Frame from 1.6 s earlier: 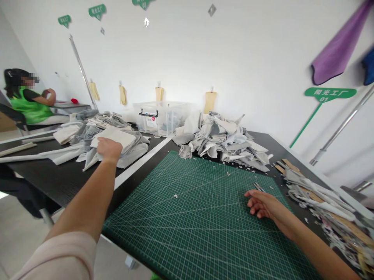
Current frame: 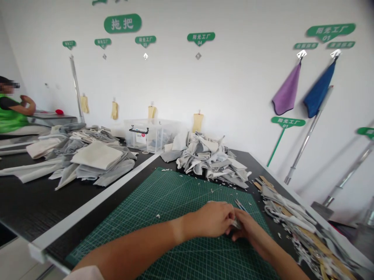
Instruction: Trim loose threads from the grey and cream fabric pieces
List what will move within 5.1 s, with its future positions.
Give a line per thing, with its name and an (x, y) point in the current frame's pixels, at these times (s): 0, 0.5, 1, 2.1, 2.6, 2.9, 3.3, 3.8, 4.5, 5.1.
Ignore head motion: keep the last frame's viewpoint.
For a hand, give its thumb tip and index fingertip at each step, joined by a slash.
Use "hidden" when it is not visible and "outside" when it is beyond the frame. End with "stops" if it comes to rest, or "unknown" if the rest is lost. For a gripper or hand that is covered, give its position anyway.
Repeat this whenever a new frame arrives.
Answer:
grey fabric piece: (235, 224) (223, 217) (226, 196) (216, 217) (222, 225) (223, 221) (218, 222) (220, 223) (220, 201) (228, 222)
left hand: (233, 221)/(235, 221) (223, 212)/(220, 212) (208, 183)/(206, 182) (226, 219)/(228, 221) (234, 217)/(229, 220) (228, 223)/(225, 218) (228, 215)/(228, 221) (231, 212)/(229, 203) (214, 168)/(209, 180) (207, 151)/(208, 162)
right hand: (227, 209)/(223, 215) (224, 213)/(221, 218) (248, 197)/(246, 202) (236, 207)/(229, 200) (234, 209)/(226, 200) (235, 213)/(227, 197) (233, 215)/(225, 198) (235, 204)/(227, 195) (256, 193)/(252, 191) (307, 177)/(292, 176)

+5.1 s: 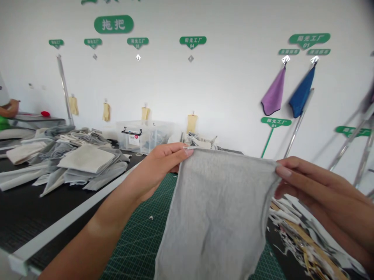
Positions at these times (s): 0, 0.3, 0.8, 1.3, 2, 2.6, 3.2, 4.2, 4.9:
grey fabric piece: (216, 218) (199, 234) (192, 244) (192, 246) (189, 250) (190, 250) stops
blue thread snips: (239, 211) (239, 211) (233, 205) (235, 199) (196, 192) (194, 194) stops
left hand: (193, 150)/(195, 161) (192, 178)/(189, 183) (186, 196)/(185, 198) (186, 191)/(187, 190) (186, 190)/(189, 194) (187, 190)/(189, 192) (188, 190)/(189, 191) (188, 192)/(189, 194) (187, 192)/(189, 195)
right hand: (283, 171)/(271, 171) (232, 189)/(232, 194) (234, 206)/(237, 207) (232, 198)/(233, 197) (198, 191)/(195, 198) (195, 193)/(196, 199) (193, 193)/(195, 197) (193, 195)/(195, 199) (193, 195)/(195, 200)

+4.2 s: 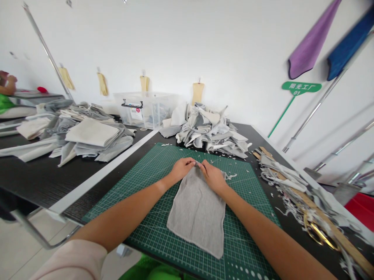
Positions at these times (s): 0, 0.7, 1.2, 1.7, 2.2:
blue thread snips: (200, 165) (200, 165) (202, 164) (211, 159) (224, 164)
right hand: (200, 166)/(202, 170) (201, 166)/(202, 170) (202, 164)/(203, 168) (212, 158)/(211, 163) (224, 162)/(224, 170)

